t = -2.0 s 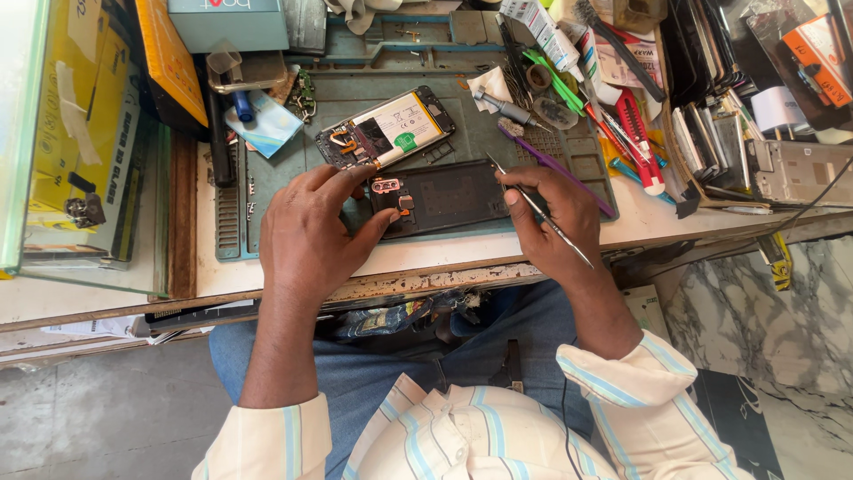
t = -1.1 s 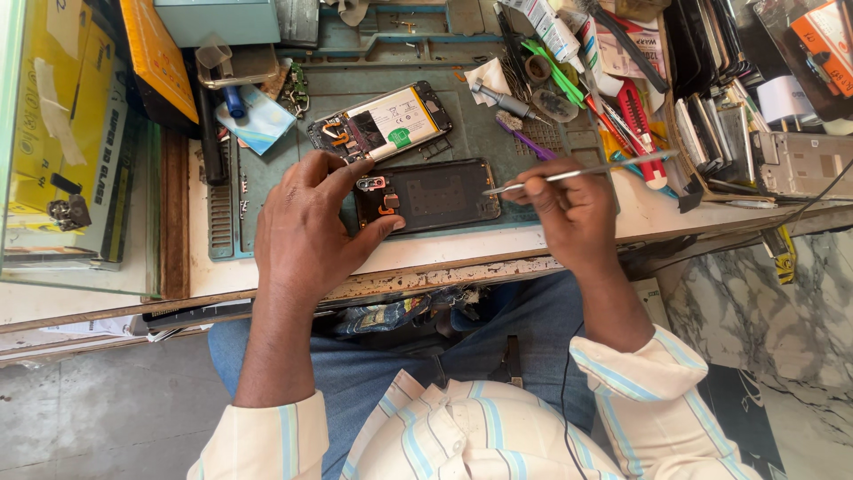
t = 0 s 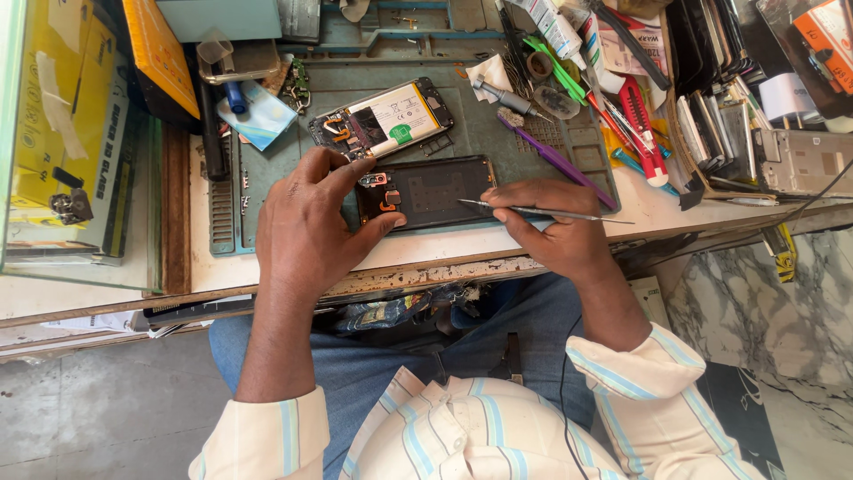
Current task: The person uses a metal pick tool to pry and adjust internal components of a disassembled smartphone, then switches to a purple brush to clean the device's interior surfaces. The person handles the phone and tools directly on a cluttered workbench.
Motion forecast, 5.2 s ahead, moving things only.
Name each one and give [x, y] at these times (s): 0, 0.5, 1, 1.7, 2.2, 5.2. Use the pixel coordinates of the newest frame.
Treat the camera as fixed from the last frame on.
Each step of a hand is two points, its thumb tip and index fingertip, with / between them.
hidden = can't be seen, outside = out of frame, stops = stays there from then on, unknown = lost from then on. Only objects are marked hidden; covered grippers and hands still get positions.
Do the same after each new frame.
metal pick tool: [546, 212] [550, 208] [544, 205] [528, 229] [530, 233] [604, 198]
right hand: [499, 210]/[495, 196] [505, 202]/[505, 191] [504, 199]/[507, 186] [491, 221]/[492, 209] [495, 228]/[495, 216] [636, 234]/[598, 218]

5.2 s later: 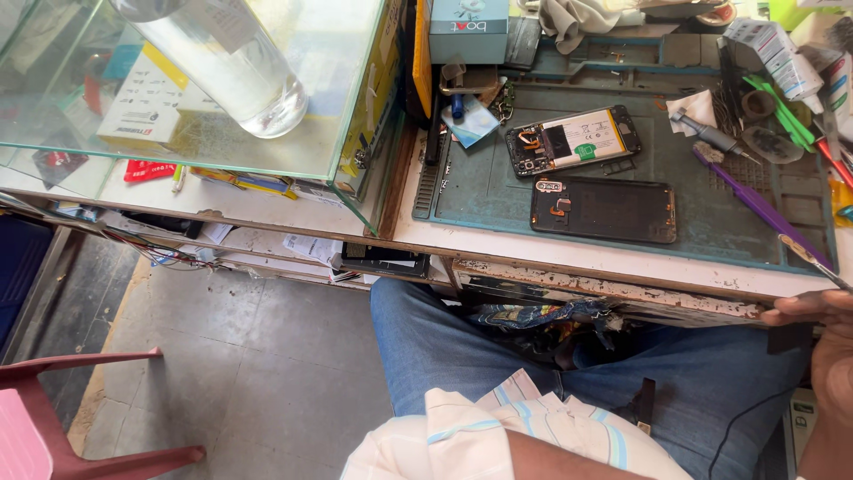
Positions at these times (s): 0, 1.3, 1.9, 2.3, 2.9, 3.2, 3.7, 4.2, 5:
metal pick tool: [829, 275] hidden hidden hidden outside outside outside outside outside
right hand: outside/[813, 297] outside outside outside outside outside outside outside outside

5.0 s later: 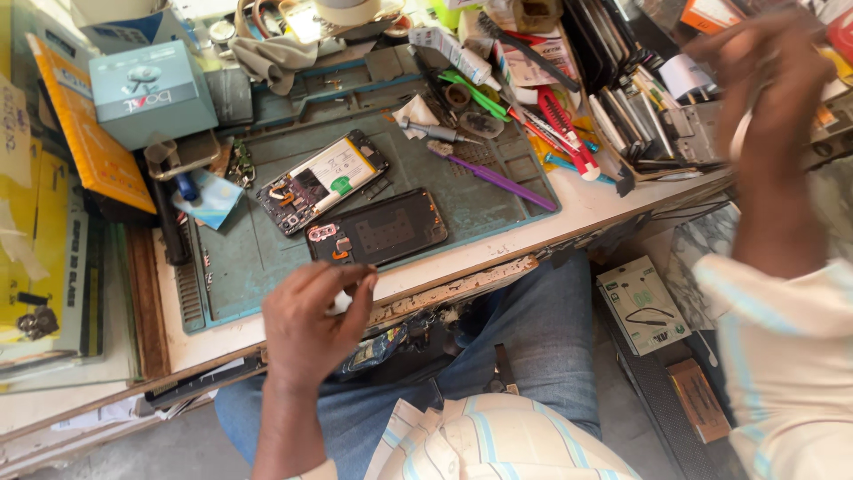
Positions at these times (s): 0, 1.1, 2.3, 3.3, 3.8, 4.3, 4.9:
metal pick tool: [749, 113] [484, 181] [482, 189] [475, 211] [476, 214] [466, 211] [477, 204]
left hand: [368, 274]/[366, 272] [312, 234]/[299, 242] [325, 246]/[306, 221] [367, 283]/[316, 223] [369, 283]/[321, 224] stops
right hand: [730, 59]/[723, 62] [444, 182]/[443, 180] [439, 177]/[438, 174] [435, 211]/[429, 199] [437, 212]/[434, 202] [433, 214]/[425, 203] [437, 207]/[436, 199]

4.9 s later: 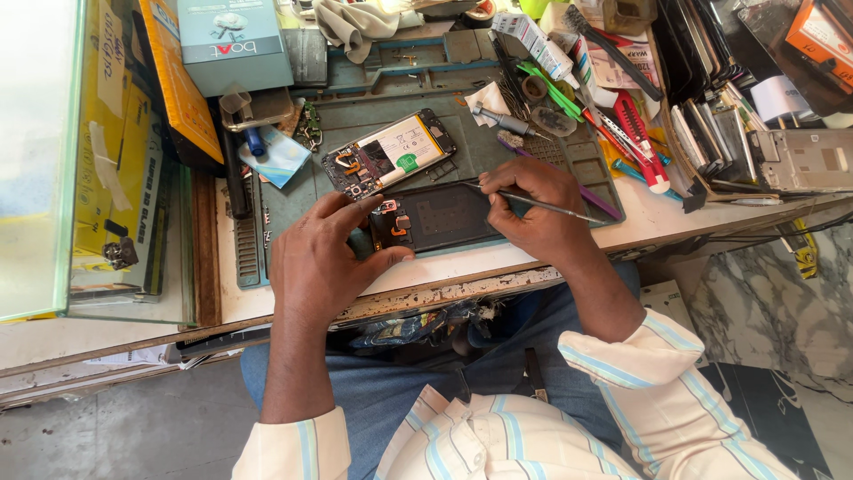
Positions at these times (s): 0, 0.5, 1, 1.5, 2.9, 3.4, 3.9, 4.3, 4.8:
metal pick tool: [532, 201] [542, 200] [517, 206] [512, 202] [517, 189] [518, 152] [478, 111] [484, 231] [499, 223]
opened smartphone with exposed battery: [389, 153] [389, 153] [389, 153] [389, 153] [355, 152] [315, 130] [388, 196] [411, 218] [430, 227]
black phone back cover: [439, 217] [437, 217] [434, 219] [432, 218] [434, 207] [432, 169] [384, 136] stops
left hand: [412, 262]/[376, 200] [412, 263]/[374, 202] [360, 212]/[352, 190] [329, 212]/[337, 187] [344, 198]/[290, 115] [321, 195]/[232, 117] [365, 237]/[328, 145] [377, 243]/[362, 173] [399, 282]/[385, 197]
right hand: [490, 198]/[492, 190] [492, 189]/[492, 180] [480, 194]/[477, 181] [483, 186]/[477, 169] [498, 177]/[486, 169] [495, 135]/[486, 130] [442, 98]/[444, 87] [455, 251]/[453, 216] [469, 222]/[469, 201]

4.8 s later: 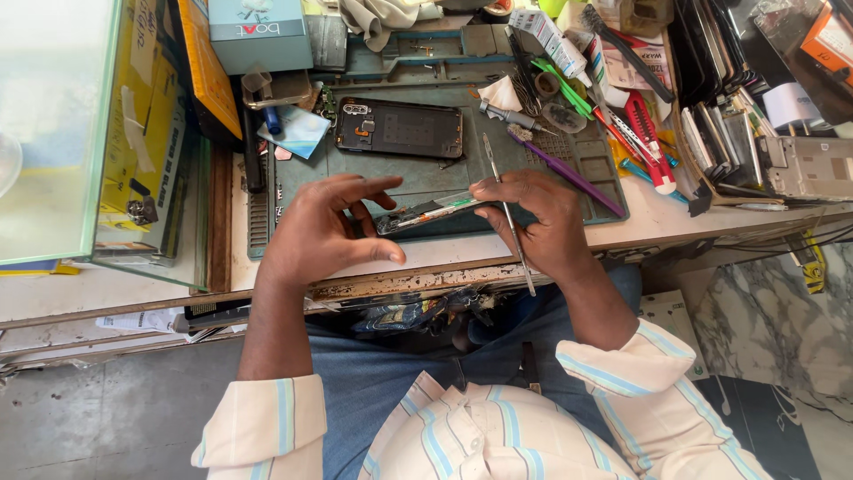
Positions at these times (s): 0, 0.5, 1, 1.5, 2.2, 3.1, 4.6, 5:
metal pick tool: [508, 213] [508, 234] [576, 213] [601, 227] [579, 244] [544, 257] [517, 270] [526, 270]
left hand: [406, 264]/[398, 182] [401, 246]/[409, 202] [392, 246]/[408, 210] [393, 247]/[407, 210] [387, 248]/[406, 208] stops
right hand: [478, 212]/[479, 190] [471, 238]/[478, 214] [535, 197]/[533, 176] [534, 240]/[521, 230] [504, 248]/[499, 237] [470, 257]/[463, 247] [446, 264]/[443, 256] [454, 264]/[451, 255]

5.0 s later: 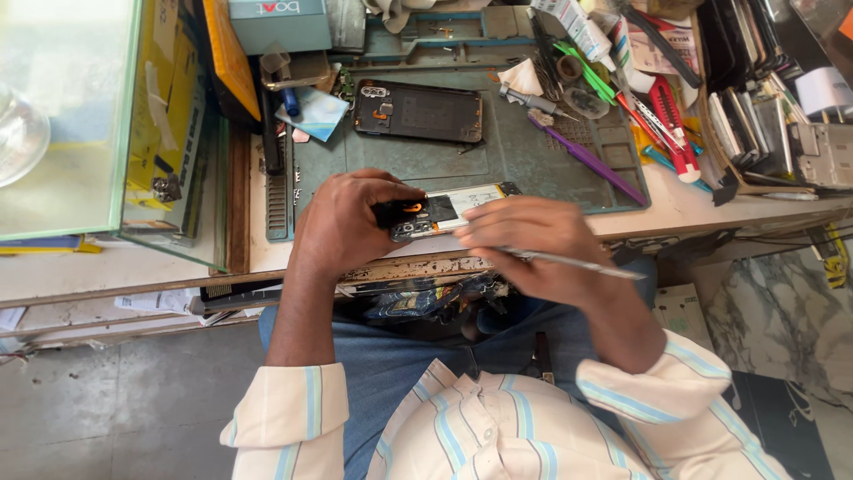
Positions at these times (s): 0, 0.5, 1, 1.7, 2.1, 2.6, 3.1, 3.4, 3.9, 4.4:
metal pick tool: [546, 257] [555, 241] [508, 211] [494, 203] [562, 152] [553, 141] [559, 148] stops
purple toothbrush: [588, 157] [588, 157] [588, 157] [588, 157] [588, 157] [580, 148] [530, 204] [462, 246] [490, 252] [565, 233]
opened smartphone with exposed battery: [453, 209] [452, 212] [438, 213] [431, 214] [459, 210] [461, 209] [456, 211] [464, 208] stops
right hand: [472, 252]/[469, 242] [471, 248]/[471, 239] [449, 237]/[449, 228] [444, 235]/[445, 226] [543, 173]/[562, 190] [572, 158]/[594, 149] [535, 215]/[531, 205] [464, 262]/[466, 245] [494, 262]/[497, 248] [565, 242]/[564, 226]

